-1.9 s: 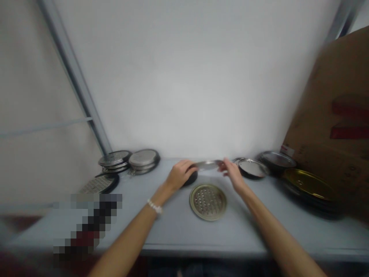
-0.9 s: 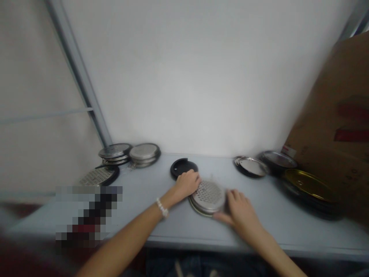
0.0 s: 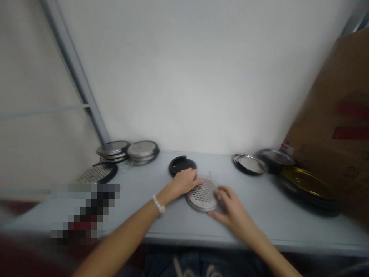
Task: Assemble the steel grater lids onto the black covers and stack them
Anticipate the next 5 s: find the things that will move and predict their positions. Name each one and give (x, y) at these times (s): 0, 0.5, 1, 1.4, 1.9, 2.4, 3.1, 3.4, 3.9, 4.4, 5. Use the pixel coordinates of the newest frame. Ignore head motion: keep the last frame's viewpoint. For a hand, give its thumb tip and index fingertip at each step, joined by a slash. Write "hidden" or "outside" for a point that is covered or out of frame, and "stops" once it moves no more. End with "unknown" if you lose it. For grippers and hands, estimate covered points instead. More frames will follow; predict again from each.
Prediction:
silver perforated steel grater lid: (203, 194) (203, 194) (203, 192) (204, 192) (204, 189) (201, 190) (196, 184) hidden hidden hidden hidden
round black cover: (182, 166) (182, 166) (181, 167) (179, 173) (180, 181) (191, 187) (192, 186) (195, 168) (185, 164) (187, 172) (190, 171)
left hand: (203, 181)/(195, 179) (205, 184)/(197, 180) (175, 160)/(174, 157) (168, 167)/(172, 164) (173, 169)/(178, 167) (186, 177)/(190, 173) (190, 175)/(190, 175) (193, 164)/(190, 173) (183, 164)/(177, 165) (177, 163)/(181, 161) (184, 182)/(189, 180)
right hand: (212, 211)/(212, 194) (212, 212)/(213, 197) (212, 211)/(213, 198) (212, 209)/(214, 197) (212, 207)/(215, 196) (213, 208)/(211, 195) (204, 198)/(205, 188) (202, 159)/(205, 159) (213, 167)/(213, 164) (212, 170)/(211, 167) (212, 167)/(210, 165)

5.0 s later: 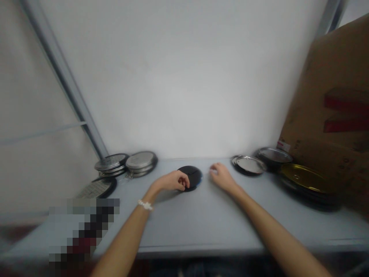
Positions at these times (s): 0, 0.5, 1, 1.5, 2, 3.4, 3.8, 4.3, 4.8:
left hand: (184, 190)/(189, 188) (169, 180)/(176, 182) (175, 174)/(173, 168) (183, 172)/(182, 160) (181, 165)/(182, 157) (214, 158)/(214, 160) (217, 181)/(220, 185) (213, 178)/(216, 181) (215, 183)/(216, 183)
right hand: (211, 171)/(209, 170) (213, 170)/(211, 170) (211, 178)/(212, 174) (213, 179)/(212, 180) (210, 183)/(214, 186) (216, 162)/(212, 164) (224, 157)/(221, 163) (222, 158)/(220, 165) (221, 159)/(219, 166)

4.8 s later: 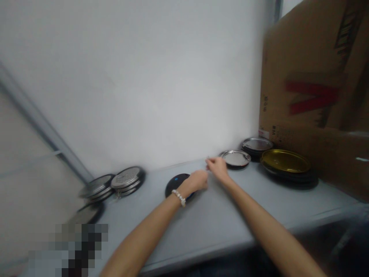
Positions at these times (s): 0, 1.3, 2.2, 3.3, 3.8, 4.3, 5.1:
left hand: (204, 185)/(206, 185) (190, 180)/(188, 182) (190, 181)/(190, 181) (190, 182)/(189, 183) (192, 184)/(190, 186) (192, 182)/(192, 184) (203, 194)/(203, 195)
right hand: (207, 160)/(206, 168) (186, 178)/(188, 182) (192, 179)/(189, 182) (193, 181)/(197, 189) (196, 186)/(200, 191) (195, 182)/(203, 187) (197, 171)/(199, 178)

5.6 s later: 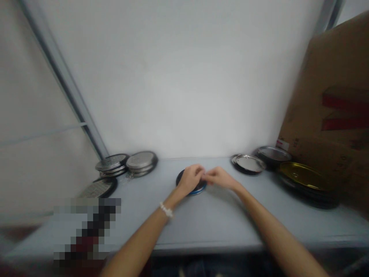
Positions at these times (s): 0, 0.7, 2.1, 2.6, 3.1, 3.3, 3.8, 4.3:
left hand: (204, 171)/(205, 174) (212, 193)/(212, 194) (206, 169)/(205, 175) (207, 170)/(206, 174) (206, 173)/(207, 175) (206, 173)/(207, 174) (205, 173)/(206, 175) (202, 174)/(202, 176)
right hand: (201, 176)/(207, 185) (210, 165)/(211, 173) (205, 169)/(205, 176) (206, 169)/(206, 177) (207, 171)/(205, 175) (207, 171)/(205, 176) (207, 171)/(205, 176) (205, 172)/(205, 180)

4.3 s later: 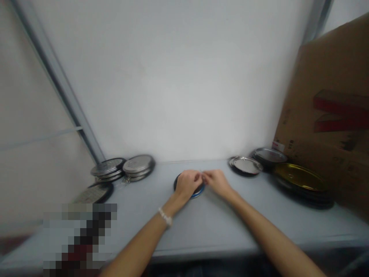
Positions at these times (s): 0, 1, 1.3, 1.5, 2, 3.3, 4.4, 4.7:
left hand: (200, 177)/(200, 180) (200, 179)/(198, 181) (199, 179)/(198, 182) (200, 176)/(200, 178) (200, 174)/(198, 177) (198, 174)/(200, 176) (200, 174)/(200, 176) (199, 172)/(199, 172)
right hand: (203, 175)/(203, 183) (205, 179)/(204, 184) (205, 180)/(204, 186) (205, 176)/(203, 183) (202, 176)/(202, 184) (203, 176)/(201, 182) (203, 176)/(201, 181) (200, 177)/(196, 175)

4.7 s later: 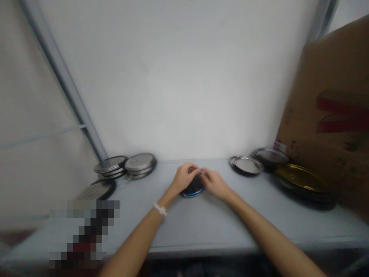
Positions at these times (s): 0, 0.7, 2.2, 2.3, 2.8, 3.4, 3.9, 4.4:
round black cover: (191, 184) (191, 184) (191, 184) (191, 184) (191, 184) (188, 182) (188, 178) (175, 163)
left hand: (200, 170)/(200, 171) (198, 176)/(199, 178) (194, 191)/(198, 192) (194, 191)/(198, 192) (195, 191)/(199, 193) (199, 198)/(199, 187) (195, 183)/(200, 177) (163, 158)/(161, 159)
right hand: (201, 176)/(197, 174) (197, 179)/(195, 176) (201, 188)/(198, 192) (202, 188)/(198, 193) (203, 188)/(200, 193) (203, 185)/(201, 188) (203, 186)/(197, 188) (205, 184)/(199, 184)

